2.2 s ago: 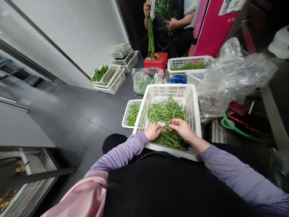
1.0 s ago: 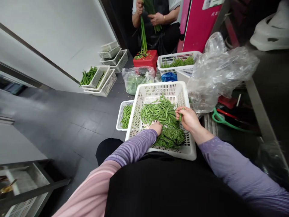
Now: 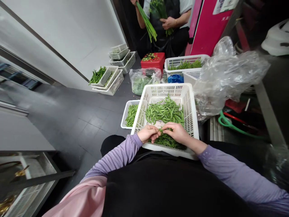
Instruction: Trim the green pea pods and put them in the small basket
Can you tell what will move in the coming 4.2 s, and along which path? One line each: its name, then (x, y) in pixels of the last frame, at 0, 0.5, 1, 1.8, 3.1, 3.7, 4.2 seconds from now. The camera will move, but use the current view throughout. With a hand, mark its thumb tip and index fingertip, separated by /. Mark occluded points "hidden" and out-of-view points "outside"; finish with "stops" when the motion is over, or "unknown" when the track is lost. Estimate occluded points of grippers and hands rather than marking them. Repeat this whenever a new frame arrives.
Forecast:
bunch of green pea pods: hidden hidden hidden (187, 114) (176, 123) (184, 117) (191, 112)
left hand: (160, 131)/(161, 135) (157, 133)/(157, 126) (165, 126)/(163, 129) (166, 128)/(167, 127) (154, 131)/(154, 131) (166, 127)/(165, 129) (157, 129)/(160, 128)
right hand: (164, 131)/(162, 132) (167, 122)/(168, 121) (167, 126)/(166, 127) (183, 106)/(183, 109) (169, 122)/(168, 121) (168, 125)/(166, 125) (188, 105)/(189, 108)

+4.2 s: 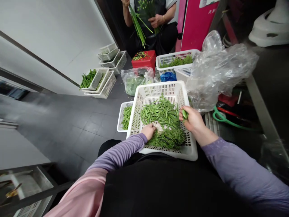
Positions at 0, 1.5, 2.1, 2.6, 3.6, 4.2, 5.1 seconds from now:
bunch of green pea pods: (185, 114) (167, 128) (166, 129) (169, 124) (182, 121) (164, 131) (170, 127)
green pea pod: hidden hidden hidden hidden (149, 136) (158, 130) (160, 129)
left hand: (153, 132)/(156, 130) (154, 128)/(154, 129) (157, 131)/(154, 132) (158, 134)/(158, 128) (151, 122)/(152, 125) (154, 122)/(155, 125) (156, 139)/(155, 142)
right hand: (181, 107)/(182, 110) (162, 130)/(161, 130) (161, 131)/(160, 131) (163, 124)/(164, 123) (175, 114)/(176, 118) (160, 132)/(158, 130) (162, 129)/(161, 126)

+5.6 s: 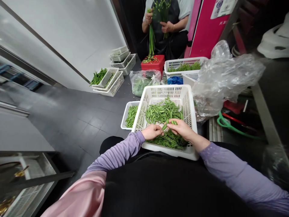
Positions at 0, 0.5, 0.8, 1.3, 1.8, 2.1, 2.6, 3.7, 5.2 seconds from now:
bunch of green pea pods: (173, 123) (168, 129) (179, 117) (182, 118) (177, 118) (177, 119) (173, 124) (188, 111) (178, 116)
left hand: (162, 133)/(163, 136) (164, 130)/(163, 132) (163, 130)/(161, 131) (164, 126)/(163, 126) (166, 127)/(168, 131) (168, 128)/(167, 131) (158, 125)/(158, 122) (169, 122)/(168, 123) (166, 122)/(167, 125)
right hand: (167, 126)/(167, 127) (164, 131)/(163, 130) (173, 117)/(173, 116) (175, 113)/(179, 113) (170, 118)/(173, 119) (170, 119)/(172, 119) (168, 128)/(167, 130) (180, 108)/(181, 109) (171, 115)/(171, 114)

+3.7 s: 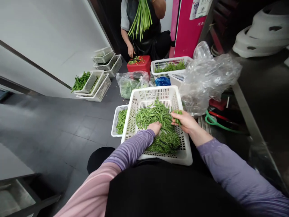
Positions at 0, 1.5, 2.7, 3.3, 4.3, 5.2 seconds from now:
bunch of green pea pods: (178, 116) (168, 123) (178, 118) (163, 129) (161, 133) (173, 122)
left hand: (160, 127)/(160, 127) (156, 129)/(158, 132) (156, 129)/(157, 132) (154, 132)/(154, 134) (156, 135)/(152, 137) (152, 127)/(152, 129)
right hand: (169, 114)/(170, 114) (161, 123)/(161, 121) (170, 115)/(172, 114) (160, 131)/(159, 130) (161, 132)/(158, 130) (166, 119)/(166, 118)

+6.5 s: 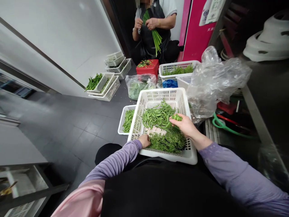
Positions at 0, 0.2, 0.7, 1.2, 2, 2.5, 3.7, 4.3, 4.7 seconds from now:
bunch of green pea pods: (177, 118) (174, 119) (169, 121) (181, 116) (166, 126) (169, 125) (172, 123) (196, 111) (185, 119)
left hand: (152, 141)/(153, 139) (162, 134)/(163, 135) (164, 120)/(164, 124) (159, 128)/(160, 127) (163, 128)/(161, 129) (160, 129)/(161, 129) (168, 123)/(163, 128) (158, 134)/(159, 132) (164, 130)/(166, 130)
right hand: (169, 120)/(170, 119) (168, 120)/(168, 118) (163, 125)/(165, 125) (179, 110)/(178, 109) (164, 129)/(163, 127) (165, 128)/(165, 125) (168, 125)/(167, 125) (194, 102)/(192, 104) (181, 113)/(182, 114)

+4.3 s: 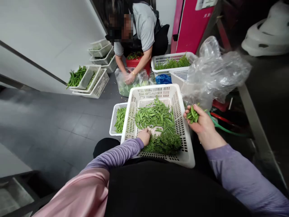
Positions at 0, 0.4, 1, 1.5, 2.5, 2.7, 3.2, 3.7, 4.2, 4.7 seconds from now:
bunch of green pea pods: (193, 115) (180, 123) (159, 149) (160, 151) (161, 152) (162, 158) (164, 160) (161, 158) (157, 139) (117, 114)
left hand: (151, 137)/(152, 134) (158, 132)/(160, 131) (155, 148)/(155, 148) (156, 148)/(159, 146) (151, 157)/(154, 155) (147, 144)/(150, 145) (153, 155)/(156, 150) (152, 155)/(154, 152) (148, 146)/(150, 147) (142, 150)/(145, 146)
right hand: (191, 105)/(188, 107) (176, 116)/(177, 117) (154, 145)/(156, 141) (155, 148)/(158, 142) (156, 145)/(157, 146) (155, 151)/(157, 149) (157, 157)/(158, 155) (156, 154)/(157, 154) (155, 132)/(156, 132) (111, 109)/(114, 109)

